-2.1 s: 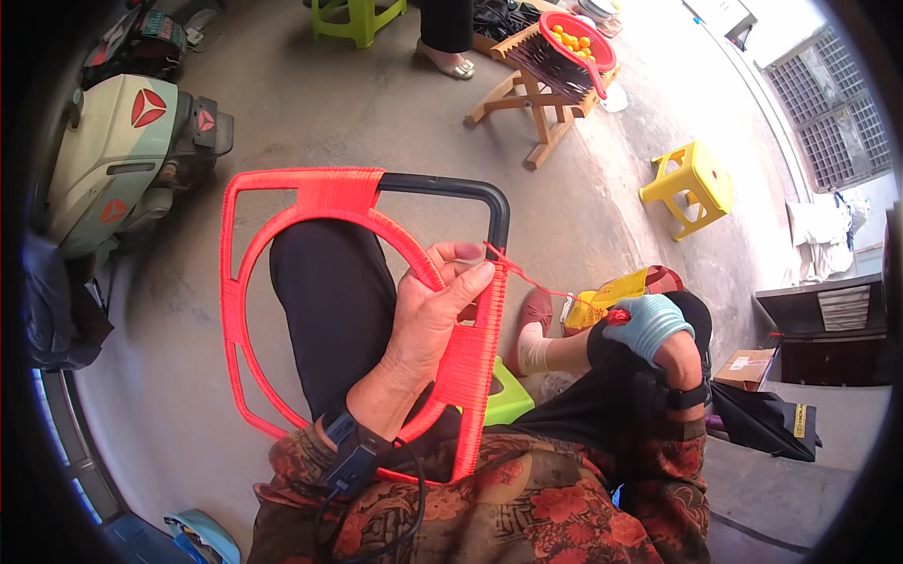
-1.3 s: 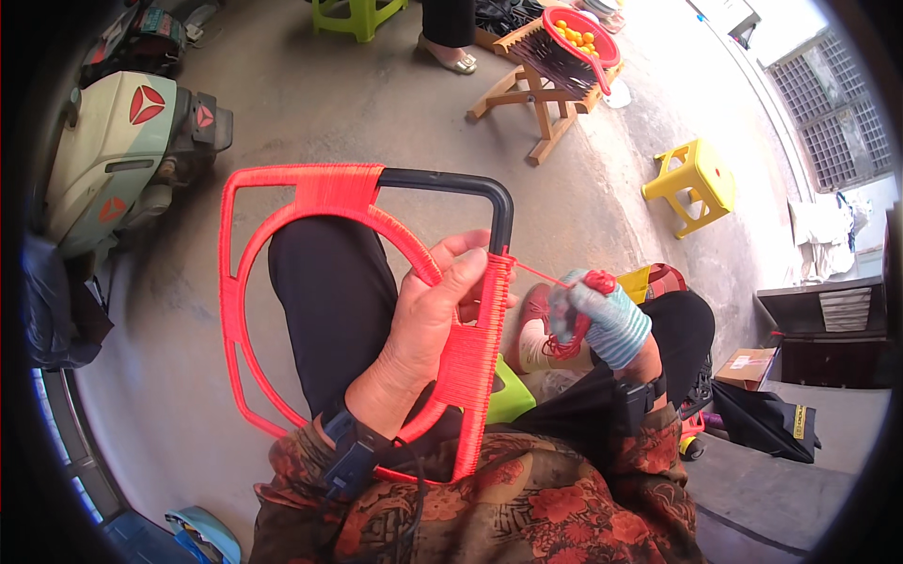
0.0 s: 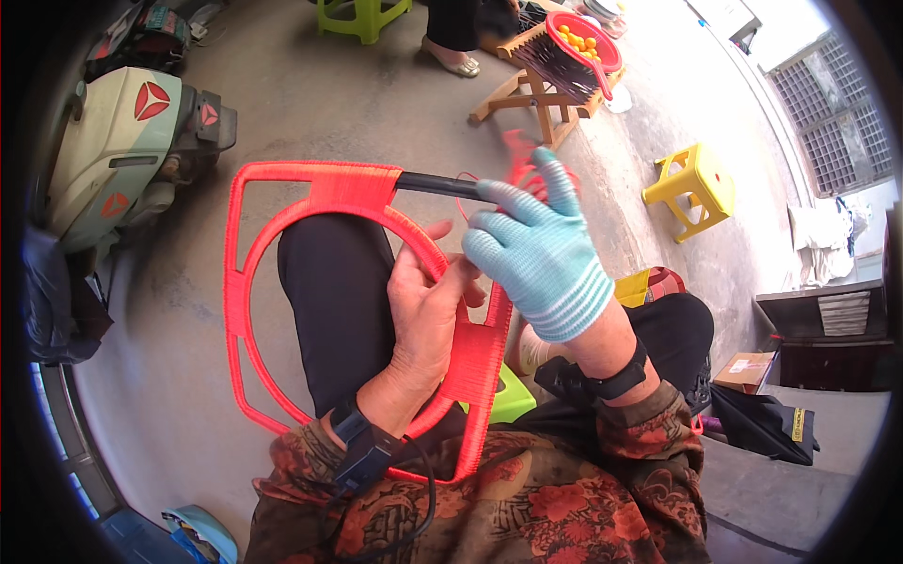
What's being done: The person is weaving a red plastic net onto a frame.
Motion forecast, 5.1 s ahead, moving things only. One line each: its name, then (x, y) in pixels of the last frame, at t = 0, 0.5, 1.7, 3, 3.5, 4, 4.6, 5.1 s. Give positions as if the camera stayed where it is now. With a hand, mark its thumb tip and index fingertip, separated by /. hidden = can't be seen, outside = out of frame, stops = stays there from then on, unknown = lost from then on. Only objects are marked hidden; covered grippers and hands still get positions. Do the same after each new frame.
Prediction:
bundle of red plastic cord: (533, 169) (484, 205) (604, 290) (623, 254) (495, 241) (501, 241) (700, 259) (534, 294)
left hand: (473, 251)/(450, 228) (500, 261)/(507, 241) (497, 267)/(493, 249) (494, 256)/(502, 260) (474, 262)/(470, 248) (488, 263)/(480, 235) (498, 266)/(493, 264) (495, 263)/(485, 262)
right hand: (490, 258)/(478, 236) (540, 243)/(538, 238) (582, 285)/(576, 280) (619, 219)/(608, 214) (492, 238)/(479, 234) (483, 247)/(494, 203) (722, 250)/(708, 244) (505, 316)/(500, 275)

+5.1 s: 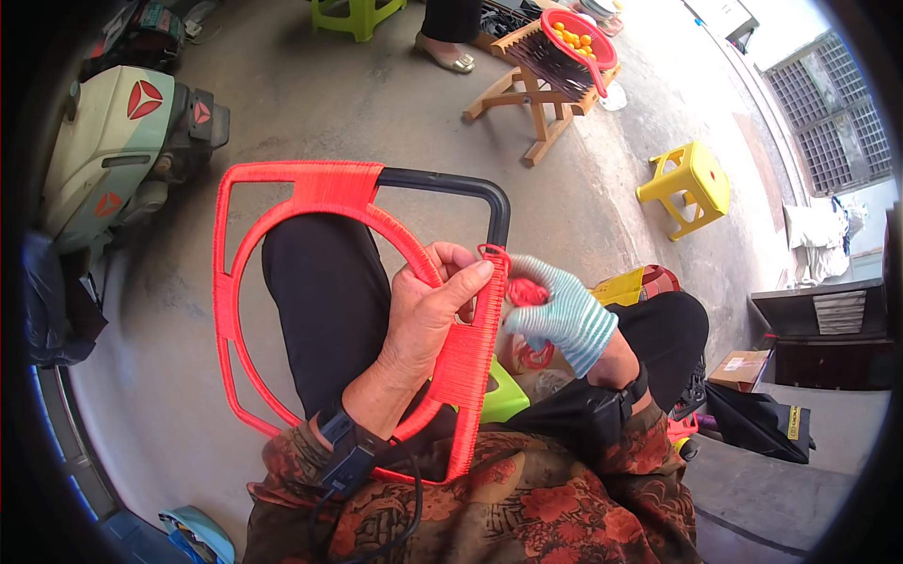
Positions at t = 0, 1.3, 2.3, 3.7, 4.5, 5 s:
black frame partly wrapped in red cord: (356, 313) (362, 312) (358, 310) (361, 312) (359, 309) (371, 304)
bundle of red plastic cord: (526, 293) (572, 298) (428, 202) (548, 278) (570, 273) (549, 266)
left hand: (486, 263)/(476, 261) (477, 244)/(494, 248) (465, 239)/(468, 226) (495, 262)/(488, 244) (496, 265)/(493, 249) (496, 245)/(506, 256)
right hand: (497, 316)/(492, 275) (598, 260)/(600, 279) (491, 297)/(495, 237) (528, 266)/(518, 239) (536, 261)/(534, 266) (524, 246)/(523, 254)

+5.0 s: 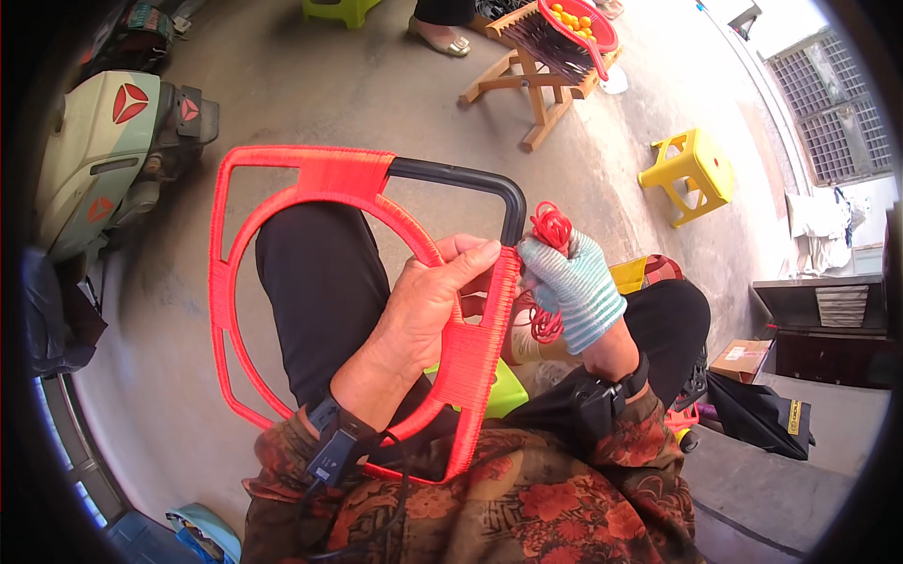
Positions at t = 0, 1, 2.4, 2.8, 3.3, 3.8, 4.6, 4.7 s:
black frame partly wrapped in red cord: (360, 305) (357, 308) (359, 285) (358, 310) (351, 313) stops
bundle of red plastic cord: (547, 261) (567, 305) (490, 213) (593, 265) (551, 200) (480, 228) (480, 204) (480, 205)
left hand: (490, 241)/(501, 251) (477, 252)/(492, 263) (478, 245)/(463, 211) (490, 251)/(493, 251) (450, 233)/(444, 224) (455, 231)/(472, 211) (439, 234)/(471, 205) (440, 233)/(473, 206)
right hand: (521, 240)/(520, 248) (566, 260)/(548, 283) (524, 222)/(532, 190) (631, 247)/(624, 230) (571, 177)/(574, 167) (574, 199)/(568, 187) (574, 191)/(530, 184) (575, 191)/(533, 182)

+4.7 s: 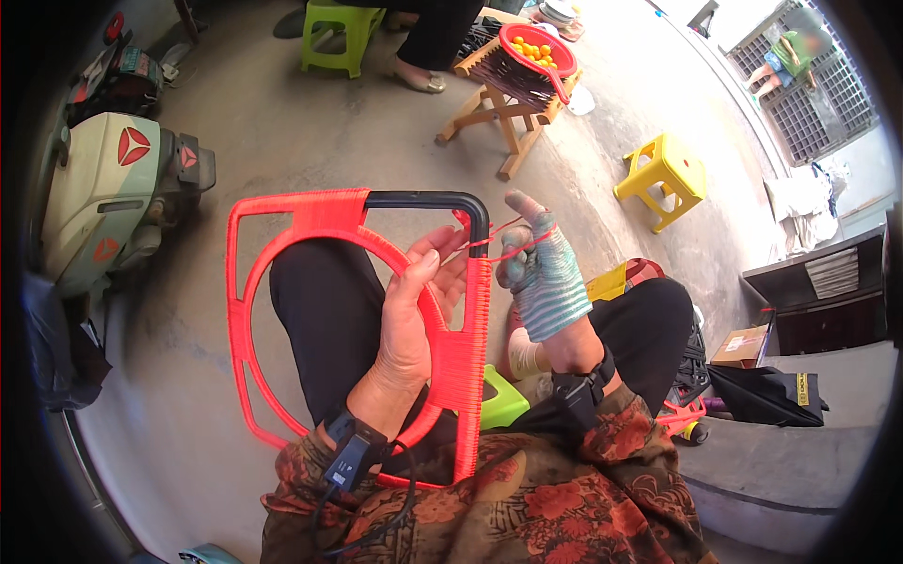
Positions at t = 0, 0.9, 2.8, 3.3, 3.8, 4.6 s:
black frame partly wrapped in red cord: (357, 333) (362, 328) (360, 326) (361, 324) (365, 335) (520, 321)
bundle of red plastic cord: (460, 226) (561, 242) (557, 263) (573, 262) (653, 303) (664, 315)
left hand: (428, 252)/(455, 228) (465, 270)/(471, 259) (474, 270)/(475, 260) (468, 253)/(474, 259) (475, 269)/(482, 273) (548, 387)/(529, 282)
right hand: (541, 205)/(506, 203) (571, 262)/(565, 247) (588, 215)/(568, 236) (570, 222)/(552, 236) (688, 266)/(649, 267) (695, 285)/(673, 281)

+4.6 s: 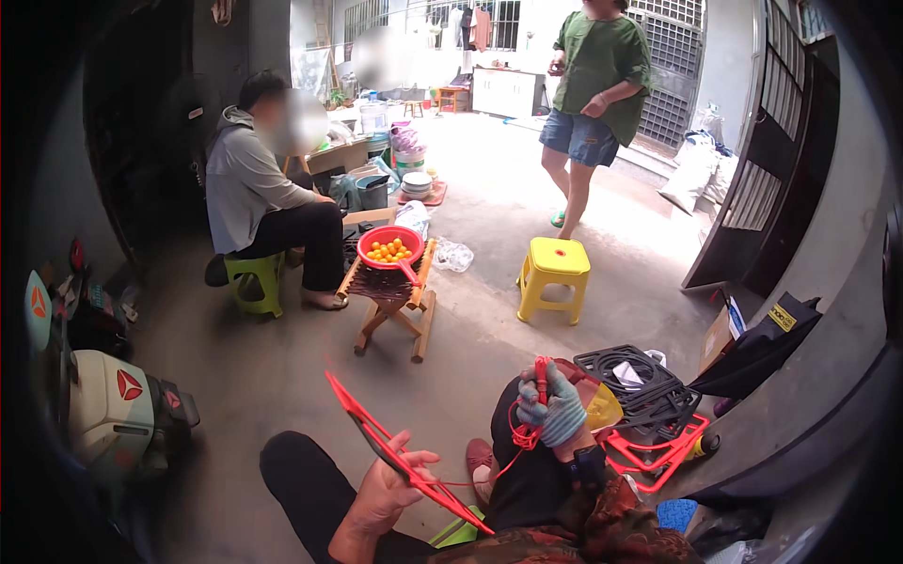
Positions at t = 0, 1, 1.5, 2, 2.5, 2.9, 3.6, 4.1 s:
black frame partly wrapped in red cord: (402, 458) (406, 462) (397, 459) (391, 458) (405, 442) (405, 442) (382, 450) (396, 443)
bundle of red plastic cord: (536, 402) (523, 430) (495, 469) (456, 469) (463, 396) (359, 445) (380, 455) (518, 504)
left hand: (426, 491)/(405, 432) (419, 483)/(410, 477) (409, 482)/(406, 486) (408, 474)/(404, 479) (395, 462)/(400, 452) (352, 439)/(373, 436) (372, 455)/(387, 456) (321, 465)/(367, 483)
right hand: (553, 363)/(524, 375) (541, 383)/(507, 406) (515, 423)/(474, 457) (459, 437)/(436, 455) (464, 391)/(461, 372) (409, 445)/(392, 424) (409, 454)/(401, 440) (535, 485)/(501, 503)

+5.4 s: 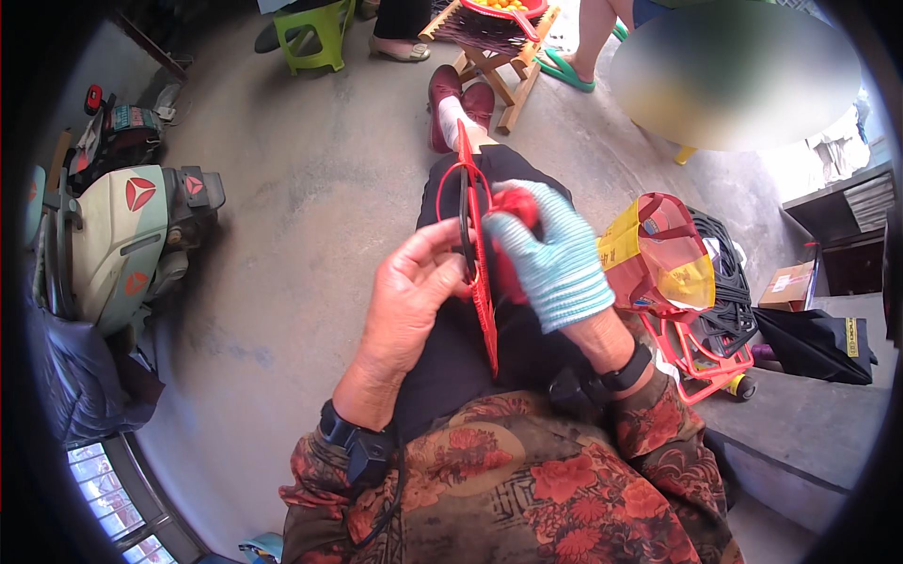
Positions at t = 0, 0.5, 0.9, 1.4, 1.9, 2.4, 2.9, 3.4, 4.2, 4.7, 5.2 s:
bundle of red plastic cord: (511, 233) (436, 259) (249, 426) (366, 281) (429, 295) (462, 237) (572, 409) (478, 288) (485, 229) (283, 446) (404, 308)
left hand: (460, 255)/(461, 221) (407, 246)/(417, 230) (209, 440)/(224, 362) (370, 245)/(383, 238) (466, 291)/(445, 259) (439, 265)/(441, 242) (319, 301)/(378, 330) (329, 398)/(362, 394) (467, 256)/(471, 236) (224, 423)/(264, 434) (428, 298)/(417, 271)
right hand: (506, 215)/(509, 190) (509, 246)/(523, 191) (450, 376)/(457, 350) (602, 499)/(563, 486) (645, 482)/(632, 465) (469, 245)/(471, 221) (582, 416)/(557, 400) (454, 308)/(477, 281) (480, 239)/(486, 211) (440, 329)/(421, 238) (581, 485)/(561, 468)

